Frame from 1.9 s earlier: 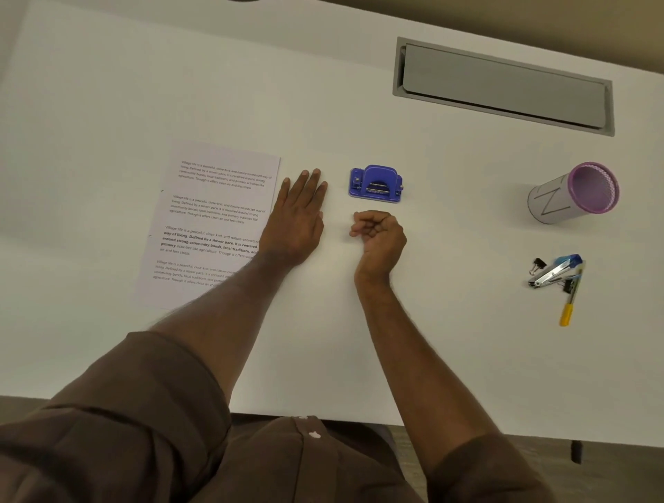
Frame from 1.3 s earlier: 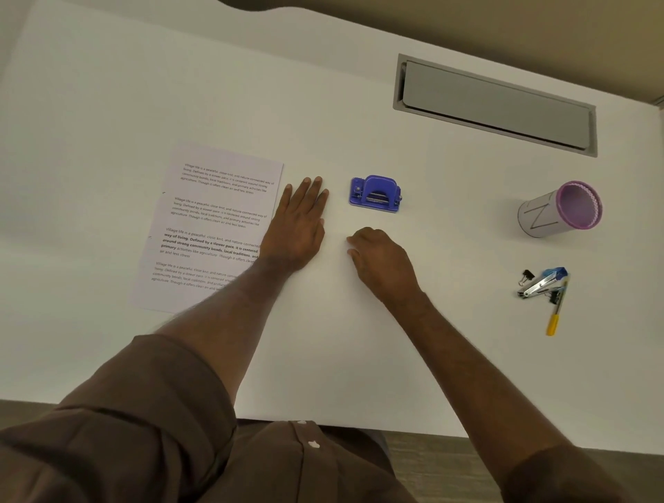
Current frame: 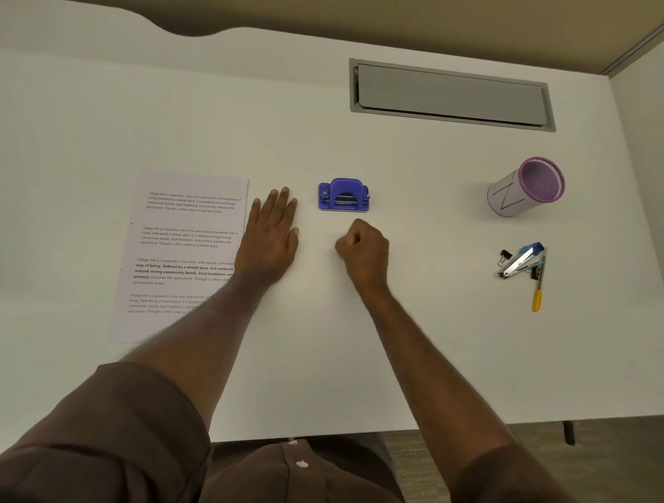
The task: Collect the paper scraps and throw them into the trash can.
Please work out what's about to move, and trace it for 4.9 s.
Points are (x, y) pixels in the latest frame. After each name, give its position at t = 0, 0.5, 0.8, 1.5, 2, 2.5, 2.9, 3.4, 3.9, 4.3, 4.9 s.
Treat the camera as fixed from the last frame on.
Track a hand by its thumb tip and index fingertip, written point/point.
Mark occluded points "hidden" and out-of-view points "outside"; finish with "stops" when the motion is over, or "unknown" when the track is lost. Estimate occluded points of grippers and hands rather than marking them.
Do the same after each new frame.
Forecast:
pinch of tiny white paper scraps: hidden (414, 199) (532, 176) hidden hidden hidden hidden hidden hidden hidden hidden
pinch of tiny white paper scraps: hidden (332, 254) (332, 254) (332, 254) (332, 254) (332, 254) hidden hidden hidden (348, 243) (550, 168)
right hand: (348, 245)/(352, 246) (416, 203)/(442, 215) (529, 181)/(559, 182) (550, 175)/(563, 167) (497, 181)/(497, 172) (342, 248)/(341, 250) (335, 255)/(332, 250) (355, 265)/(346, 264) (357, 269)/(348, 268) (353, 250)/(348, 245) (553, 177)/(549, 169)

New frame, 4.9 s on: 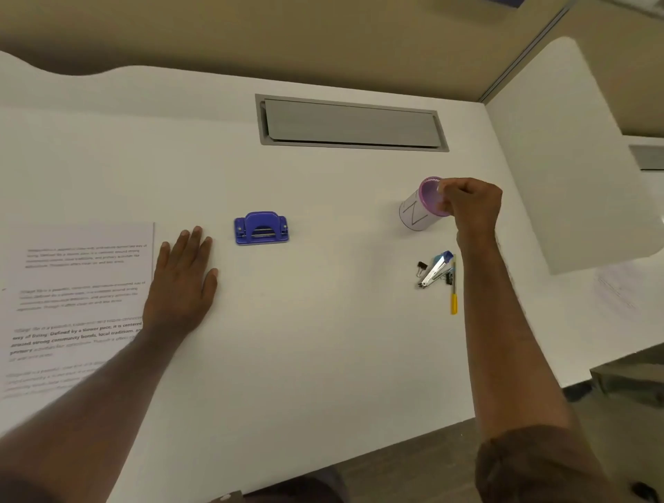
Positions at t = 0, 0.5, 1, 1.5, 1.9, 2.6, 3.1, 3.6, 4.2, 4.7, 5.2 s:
right hand: (443, 195)/(438, 189) (450, 195)/(453, 182) (455, 185)/(455, 185) (390, 195)/(383, 194) (276, 288)/(262, 267) (275, 260)/(269, 260) (257, 258)/(254, 266) (307, 278)/(304, 284) (273, 261)/(269, 267) (261, 279)/(260, 289) (269, 286)/(271, 297)

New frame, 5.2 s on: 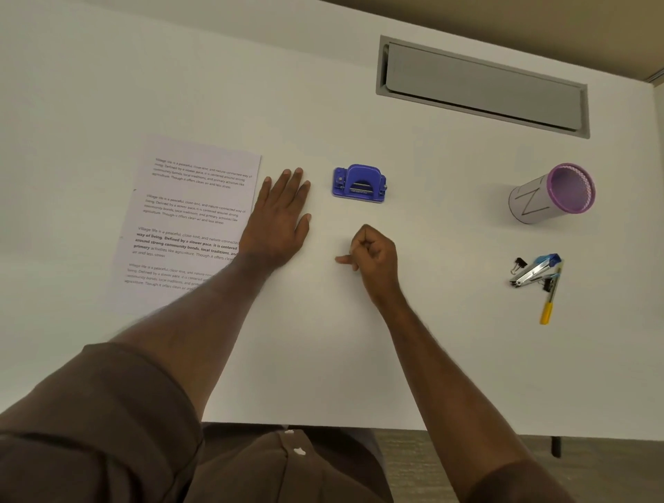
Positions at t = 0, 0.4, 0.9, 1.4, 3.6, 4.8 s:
right hand: (358, 244)/(357, 256) (378, 237)/(374, 240) (348, 245)/(351, 246) (354, 244)/(354, 245) (621, 181)/(594, 196) (364, 210)/(336, 212)

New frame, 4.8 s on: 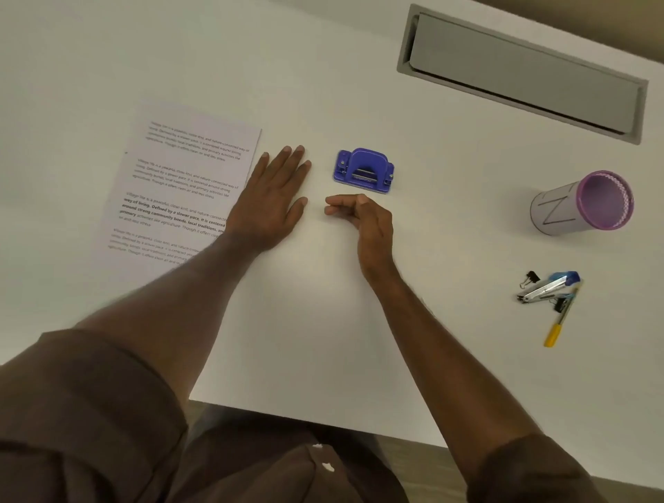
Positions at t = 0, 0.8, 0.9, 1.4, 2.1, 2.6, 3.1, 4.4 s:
right hand: (363, 200)/(332, 199) (366, 298)/(363, 332) (355, 285)/(349, 317) (391, 232)/(383, 263) (334, 256)/(337, 255) (342, 255)/(332, 259) (337, 254)/(341, 255) (633, 188)/(630, 198)

